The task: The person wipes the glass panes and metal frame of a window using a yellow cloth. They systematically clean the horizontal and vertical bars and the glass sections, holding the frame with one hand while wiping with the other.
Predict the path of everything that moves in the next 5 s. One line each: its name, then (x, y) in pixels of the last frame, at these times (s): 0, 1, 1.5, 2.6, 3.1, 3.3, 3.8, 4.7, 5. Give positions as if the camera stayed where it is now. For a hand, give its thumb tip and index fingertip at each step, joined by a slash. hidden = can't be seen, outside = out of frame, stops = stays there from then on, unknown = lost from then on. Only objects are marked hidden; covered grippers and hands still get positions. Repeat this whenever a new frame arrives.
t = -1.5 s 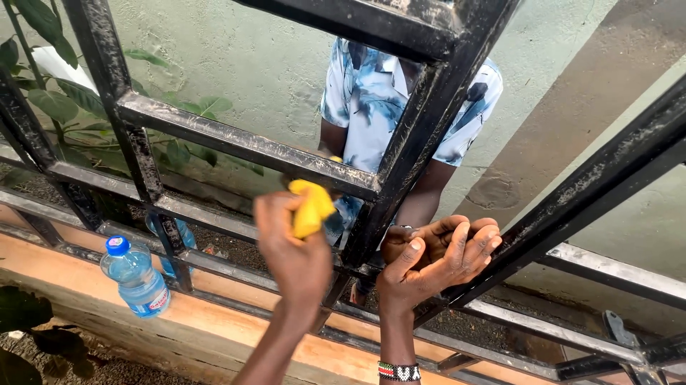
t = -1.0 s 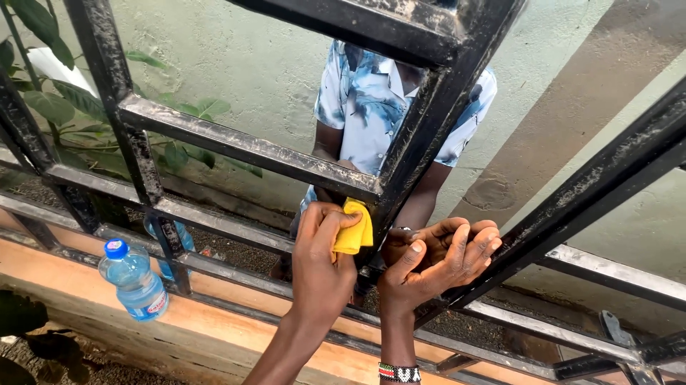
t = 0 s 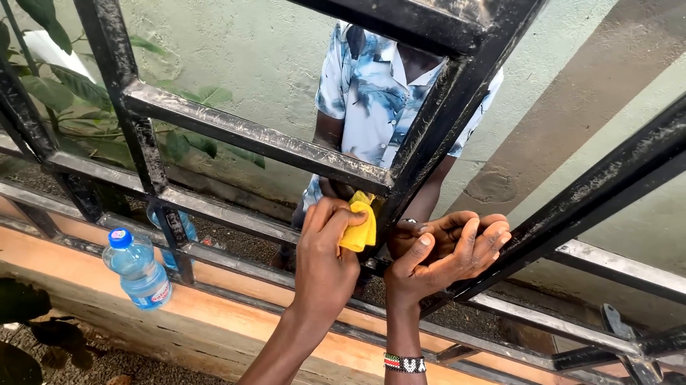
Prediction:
yellow cloth: (359, 225) (299, 242) (211, 206) (279, 212) (303, 220) (201, 180) (323, 220) (194, 159) (298, 196)
left hand: (339, 250)/(363, 221) (297, 256)/(310, 244) (203, 218)/(207, 202) (284, 220)/(269, 206) (309, 238)/(293, 215) (211, 194)/(193, 169) (324, 226)/(314, 211) (202, 161)/(182, 150) (295, 197)/(290, 188)

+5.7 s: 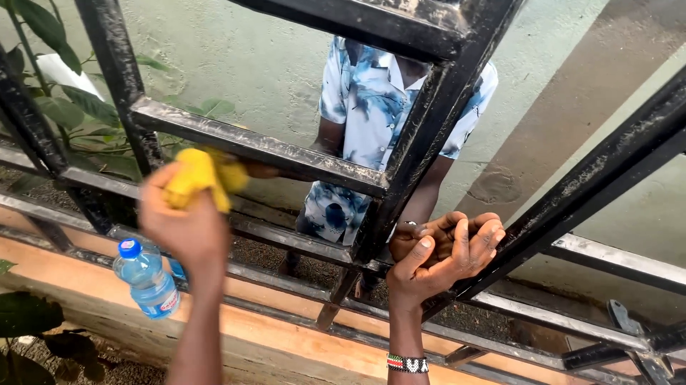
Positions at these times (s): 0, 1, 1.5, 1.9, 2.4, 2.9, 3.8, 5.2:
yellow cloth: (196, 178) (349, 228) (160, 54) (159, 70) (146, 64) (184, 73) (380, 137) (370, 127)
left hand: (204, 185)/(182, 169) (354, 236)/(348, 211) (162, 55)/(141, 34) (170, 71)/(150, 46) (152, 63)/(129, 52) (181, 65)/(164, 62) (372, 154)/(368, 129) (366, 141)/(354, 114)
right hand: (431, 240)/(463, 221) (431, 238)/(458, 220) (433, 237)/(465, 221) (420, 237)/(457, 224) (425, 239)/(460, 223) (429, 243)/(460, 226) (433, 245)/(462, 225) (419, 248)/(449, 233)

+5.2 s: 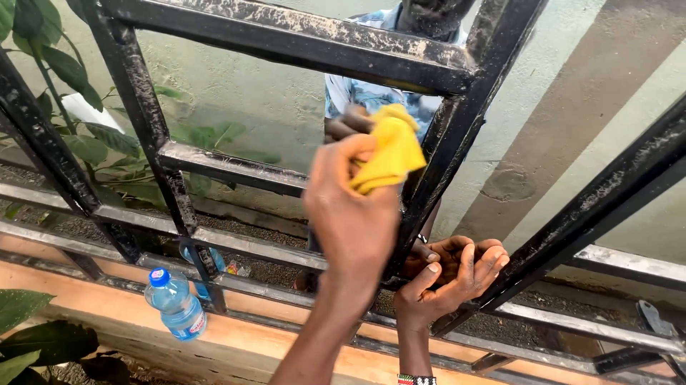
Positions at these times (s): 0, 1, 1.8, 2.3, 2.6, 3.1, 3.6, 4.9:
yellow cloth: (388, 155) (190, 116) (360, 118) (339, 146) (163, 105) (149, 75) (269, 91) (430, 138)
left hand: (384, 168)/(372, 145) (200, 113)/(179, 101) (366, 129)/(344, 107) (348, 161)/(325, 131) (178, 103)/(162, 97) (168, 70)/(159, 79) (286, 83)/(270, 95) (418, 162)/(414, 150)

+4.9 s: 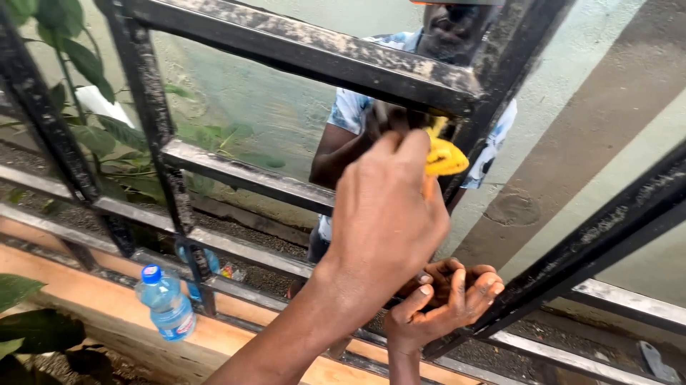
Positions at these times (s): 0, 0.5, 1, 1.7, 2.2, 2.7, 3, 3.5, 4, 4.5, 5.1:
yellow cloth: (442, 156) (409, 217) (259, 167) (272, 273) (237, 297) (379, 315) (425, 254) (409, 189) (311, 142) (175, 85) (183, 149)
left hand: (427, 179)/(424, 167) (388, 232)/(386, 224) (267, 180)/(252, 162) (235, 274)/(237, 211) (207, 258)/(225, 272) (84, 148)/(79, 118) (102, 69)/(73, 12) (109, 52)/outside (90, 49)/outside (61, 48)/(96, 5) (57, 43)/(96, 11)
right hand: (432, 288)/(463, 274) (436, 294)/(464, 275) (420, 292)/(433, 276) (299, 270)/(295, 233) (232, 293)/(257, 263) (384, 304)/(404, 302) (420, 239)/(449, 243) (409, 178)/(428, 183) (308, 116)/(322, 121) (172, 75)/(183, 63) (179, 156)/(185, 130)

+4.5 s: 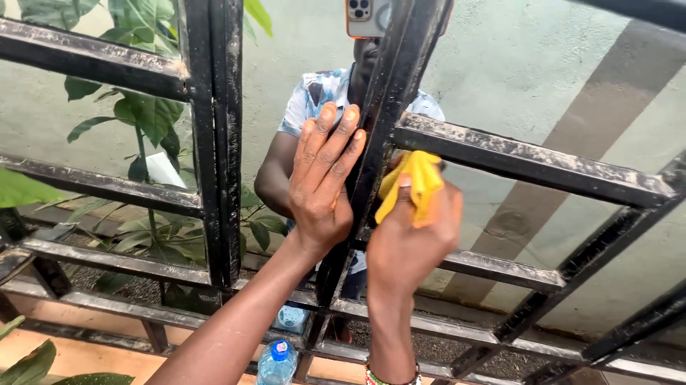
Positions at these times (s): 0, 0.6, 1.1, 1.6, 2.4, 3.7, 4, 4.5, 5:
yellow cloth: (414, 185) (378, 230) (559, 243) (492, 206) (393, 224) (572, 281) (537, 274) (389, 246) (416, 257)
left hand: (333, 169)/(364, 134) (335, 166)/(368, 139) (331, 167)/(363, 139) (334, 170)/(362, 137) (341, 166)/(369, 141) stops
right hand: (413, 178)/(421, 167) (374, 237)/(380, 214) (547, 247)/(580, 231) (476, 207)/(513, 189) (408, 245)/(383, 204) (576, 311)/(577, 268) (543, 300)/(539, 259) (396, 268)/(389, 229) (428, 287)/(409, 238)

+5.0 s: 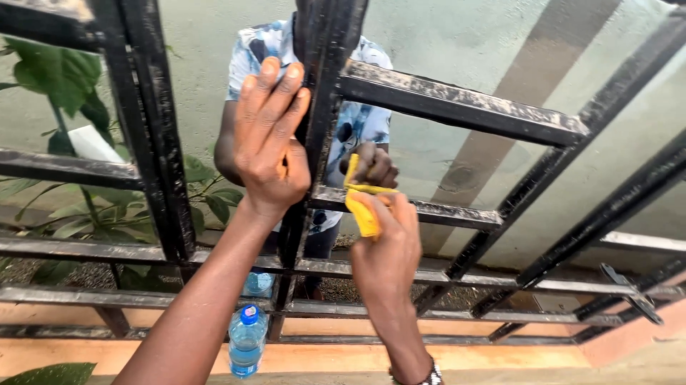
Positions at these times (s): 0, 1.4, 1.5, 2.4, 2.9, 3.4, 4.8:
yellow cloth: (363, 213) (515, 202) (520, 194) (430, 156) (343, 186) (518, 202) (344, 164)
left hand: (280, 125)/(308, 90) (286, 129)/(311, 95) (289, 128)/(314, 95) (292, 131)/(315, 93) (289, 125)/(316, 98) (285, 131)/(313, 99) (298, 131)/(323, 94)
right hand: (377, 240)/(355, 194) (514, 197)/(537, 186) (520, 192)/(544, 178) (422, 143)/(446, 142) (338, 190)/(337, 176) (519, 196)/(537, 193) (346, 158)/(357, 146)

